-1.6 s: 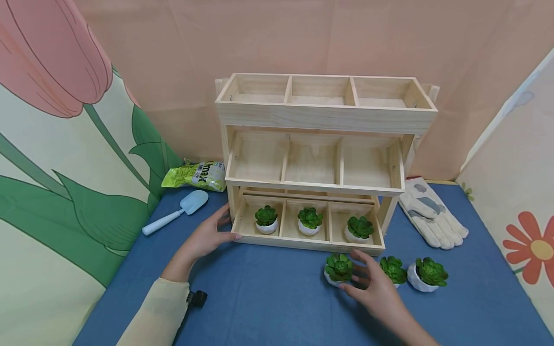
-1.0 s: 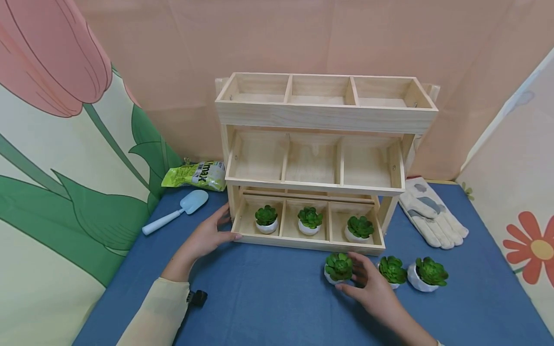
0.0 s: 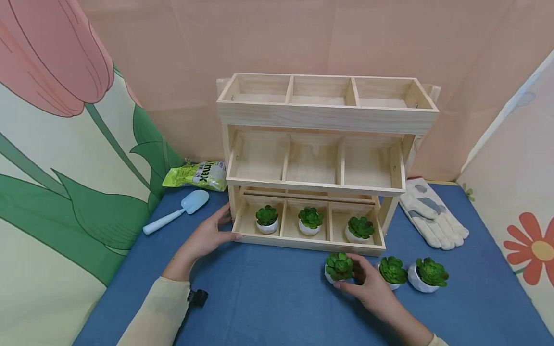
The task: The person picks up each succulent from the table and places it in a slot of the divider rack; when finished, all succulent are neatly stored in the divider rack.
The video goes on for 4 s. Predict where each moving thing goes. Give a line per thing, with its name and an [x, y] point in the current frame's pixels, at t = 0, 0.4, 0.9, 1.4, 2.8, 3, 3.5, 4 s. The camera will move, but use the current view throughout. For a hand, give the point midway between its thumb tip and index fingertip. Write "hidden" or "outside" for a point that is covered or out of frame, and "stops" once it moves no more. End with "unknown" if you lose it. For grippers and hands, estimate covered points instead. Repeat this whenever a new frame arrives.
green succulent in white pot: [338, 269] [336, 269] [328, 257] [318, 233] [260, 153] [255, 154] [251, 158] [249, 159]
right hand: [335, 269] [333, 269] [325, 255] [315, 233] [258, 156] [253, 156] [249, 162] [248, 161]

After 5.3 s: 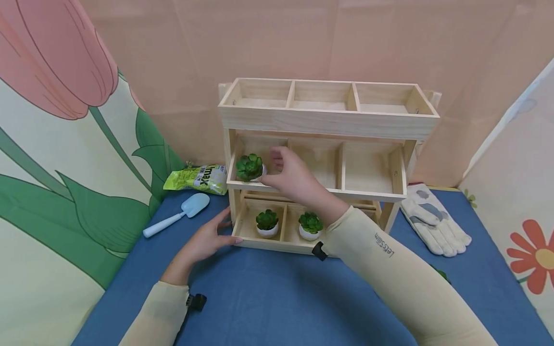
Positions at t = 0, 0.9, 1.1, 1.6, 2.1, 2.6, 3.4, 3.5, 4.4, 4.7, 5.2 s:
right hand: [261, 163] [334, 184] [354, 192] [379, 212] [389, 238] [392, 256] [390, 266] [390, 268] [392, 277] stops

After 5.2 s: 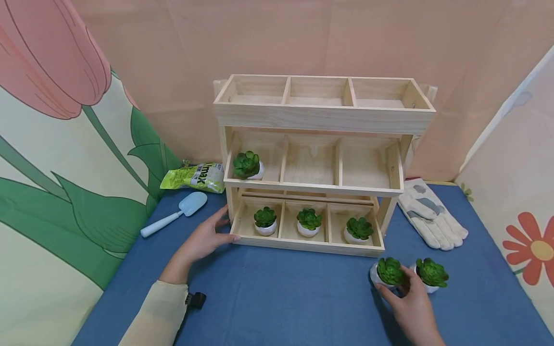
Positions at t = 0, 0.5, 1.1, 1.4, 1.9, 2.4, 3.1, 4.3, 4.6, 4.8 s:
green succulent in white pot: [387, 274] [384, 273] [384, 261] [385, 248] [377, 222] [354, 193] [315, 158] [302, 167] stops
right hand: [387, 273] [383, 273] [384, 260] [383, 247] [374, 222] [348, 196] [312, 162] [302, 168] [306, 171] [314, 170]

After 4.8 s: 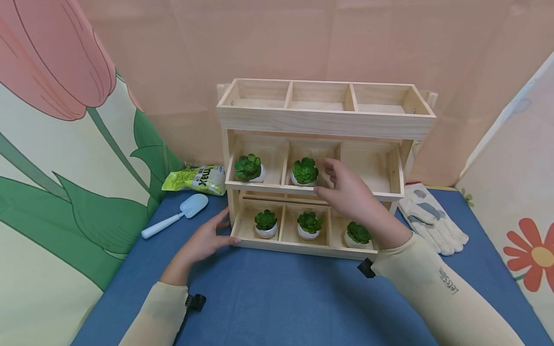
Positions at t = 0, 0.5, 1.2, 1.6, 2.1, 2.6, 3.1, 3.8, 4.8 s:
right hand: [315, 174] [351, 187] [405, 222] [435, 239] [443, 253] [439, 268] [428, 276] [423, 276] [421, 267]

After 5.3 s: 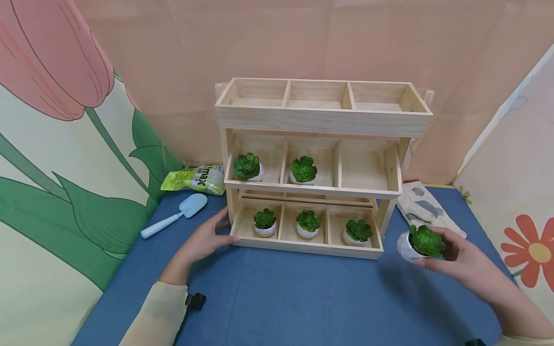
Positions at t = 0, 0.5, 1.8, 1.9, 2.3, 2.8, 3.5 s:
green succulent in white pot: [421, 245] [410, 214] [362, 166] [360, 168] [358, 170] [358, 173] [359, 174]
right hand: [416, 244] [405, 213] [355, 167] [352, 169] [350, 170] [351, 176] [375, 168]

